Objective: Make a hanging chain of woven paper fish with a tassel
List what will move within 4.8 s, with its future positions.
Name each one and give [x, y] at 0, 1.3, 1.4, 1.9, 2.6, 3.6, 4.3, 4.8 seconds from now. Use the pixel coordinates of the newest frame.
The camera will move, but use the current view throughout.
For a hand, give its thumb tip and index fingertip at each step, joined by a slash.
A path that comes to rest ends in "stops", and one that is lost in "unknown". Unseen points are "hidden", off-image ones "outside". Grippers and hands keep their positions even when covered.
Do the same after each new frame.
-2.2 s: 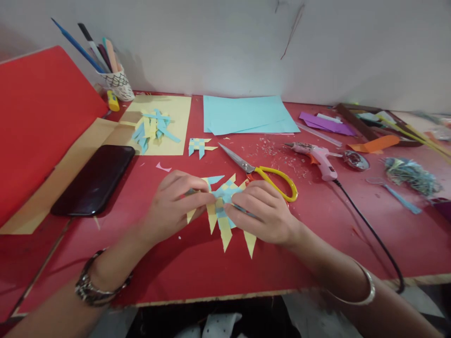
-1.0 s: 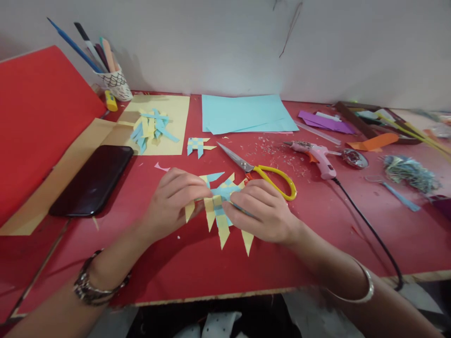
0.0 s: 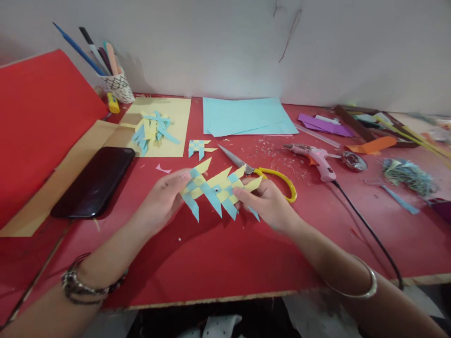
joined pair of blue and yellow woven paper fish: [214, 191] [206, 172] [207, 172] [209, 173] [125, 140] [175, 151] [195, 171] [219, 227]
left hand: [195, 173]/[199, 183] [213, 186]/[216, 192] [215, 188]/[217, 195] [214, 189]/[218, 197] [121, 141]/[117, 148] [169, 155]/[163, 169] [191, 177]/[177, 195] [196, 234]/[177, 252]
right hand: [231, 188]/[238, 205] [220, 195]/[225, 198] [220, 197]/[223, 196] [220, 199]/[217, 197] [248, 174]/[244, 179] [185, 236]/[172, 230] [196, 236]/[191, 244] [228, 209]/[227, 211]

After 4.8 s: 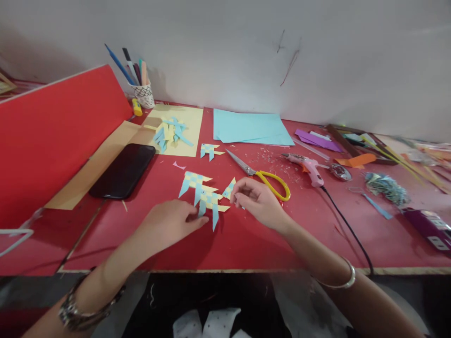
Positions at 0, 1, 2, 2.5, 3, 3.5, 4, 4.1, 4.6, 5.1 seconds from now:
pink hot glue gun: [309, 166] [309, 166] [309, 166] [309, 166] [325, 156] [245, 165] [242, 171] [245, 167] [244, 167] [248, 163]
left hand: [207, 217]/[191, 232] [201, 200]/[203, 202] [191, 194]/[192, 191] [185, 178]/[186, 175] [178, 174]/[179, 170] [175, 169]/[175, 167] [174, 169]/[174, 169] [182, 176]/[182, 177] [209, 198]/[212, 202] [194, 186]/[194, 195]
right hand: [235, 197]/[235, 198] [213, 210]/[202, 206] [268, 190]/[270, 185] [310, 177]/[310, 177] [321, 167]/[321, 167] [258, 180]/[256, 173] [242, 189]/[252, 178] [246, 186]/[255, 176] [245, 187]/[256, 176] [250, 183]/[260, 177]

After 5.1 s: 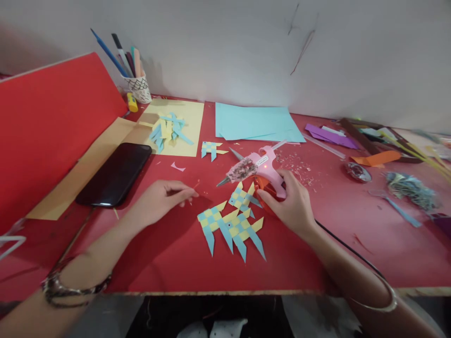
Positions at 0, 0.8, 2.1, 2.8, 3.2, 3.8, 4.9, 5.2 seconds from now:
pink hot glue gun: [256, 165] [274, 158] [238, 187] [236, 188] [236, 188] [237, 188] [237, 189] [247, 175]
right hand: [259, 189]/[270, 180] [272, 180]/[284, 178] [243, 205]/[250, 189] [243, 206]/[249, 189] [244, 205]/[250, 191] [245, 205]/[250, 192] [246, 202]/[253, 189] [251, 196]/[260, 182]

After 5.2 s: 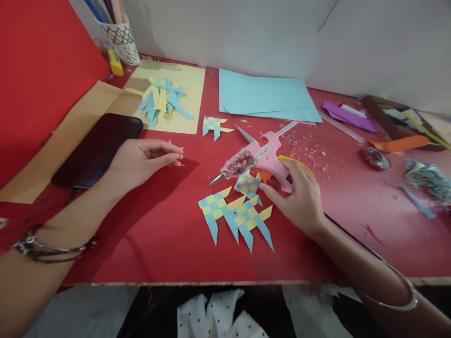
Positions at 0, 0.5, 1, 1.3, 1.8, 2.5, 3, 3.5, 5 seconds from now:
pink hot glue gun: [258, 158] [330, 134] [325, 149] stops
tiny googly eye: hidden hidden hidden [221, 174] [218, 175] [211, 187] [205, 196] [200, 204] [200, 202]
left hand: [180, 155]/[180, 154] [186, 163]/[186, 163] [198, 171]/[198, 171] [219, 178]/[215, 179] [221, 176]/[212, 176] [211, 184]/[202, 184] [203, 158]/[192, 164] [201, 161]/[193, 165] [194, 156]/[189, 159]
right hand: [261, 182]/[272, 166] [317, 151]/[335, 159] [310, 153]/[304, 153] [228, 179]/[222, 176] [219, 179]/[218, 178] [211, 191]/[211, 189] [209, 202]/[210, 206] [206, 202]/[204, 206] [206, 203]/[203, 208]

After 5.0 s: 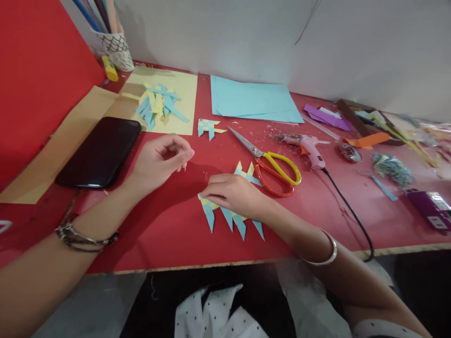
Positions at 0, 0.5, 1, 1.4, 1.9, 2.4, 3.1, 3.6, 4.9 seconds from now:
joined pair of blue and yellow woven paper fish: [223, 209] [223, 209] [231, 199] [227, 176] [217, 163] [216, 156] [212, 131] [207, 130] [209, 135]
pink hot glue gun: [306, 146] [306, 146] [306, 146] [306, 146] [306, 146] [306, 146] [305, 142] [327, 121] [296, 158]
tiny googly eye: [199, 195] [202, 195] [213, 179] [224, 147] [204, 131] [199, 130] [192, 106] hidden hidden
left hand: [193, 153]/[189, 156] [194, 149]/[186, 154] [189, 149]/[188, 155] [225, 184]/[229, 190] [218, 173]/[216, 175] [230, 175]/[224, 185] [224, 150]/[212, 163] [220, 144]/[213, 161] [229, 153]/[216, 168]
right hand: [204, 196]/[202, 201] [213, 214]/[203, 177] [228, 185]/[218, 178] [237, 164]/[237, 155] [229, 170]/[230, 175] [233, 162]/[233, 167] [309, 147]/[307, 154] [323, 131]/[321, 145] [279, 164]/[295, 182]

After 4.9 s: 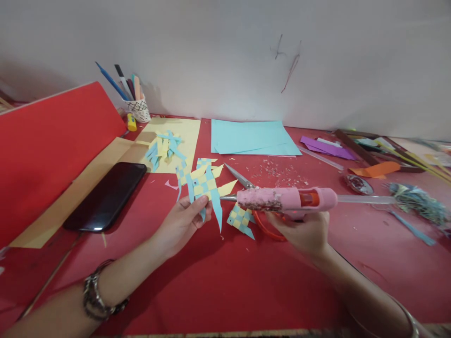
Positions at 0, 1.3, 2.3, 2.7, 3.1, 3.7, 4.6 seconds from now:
right hand: [269, 206]/[288, 226] [276, 208]/[294, 229] [276, 209]/[293, 232] [275, 209]/[294, 232] [274, 210]/[294, 233] [275, 210]/[295, 233] [275, 208]/[286, 225]

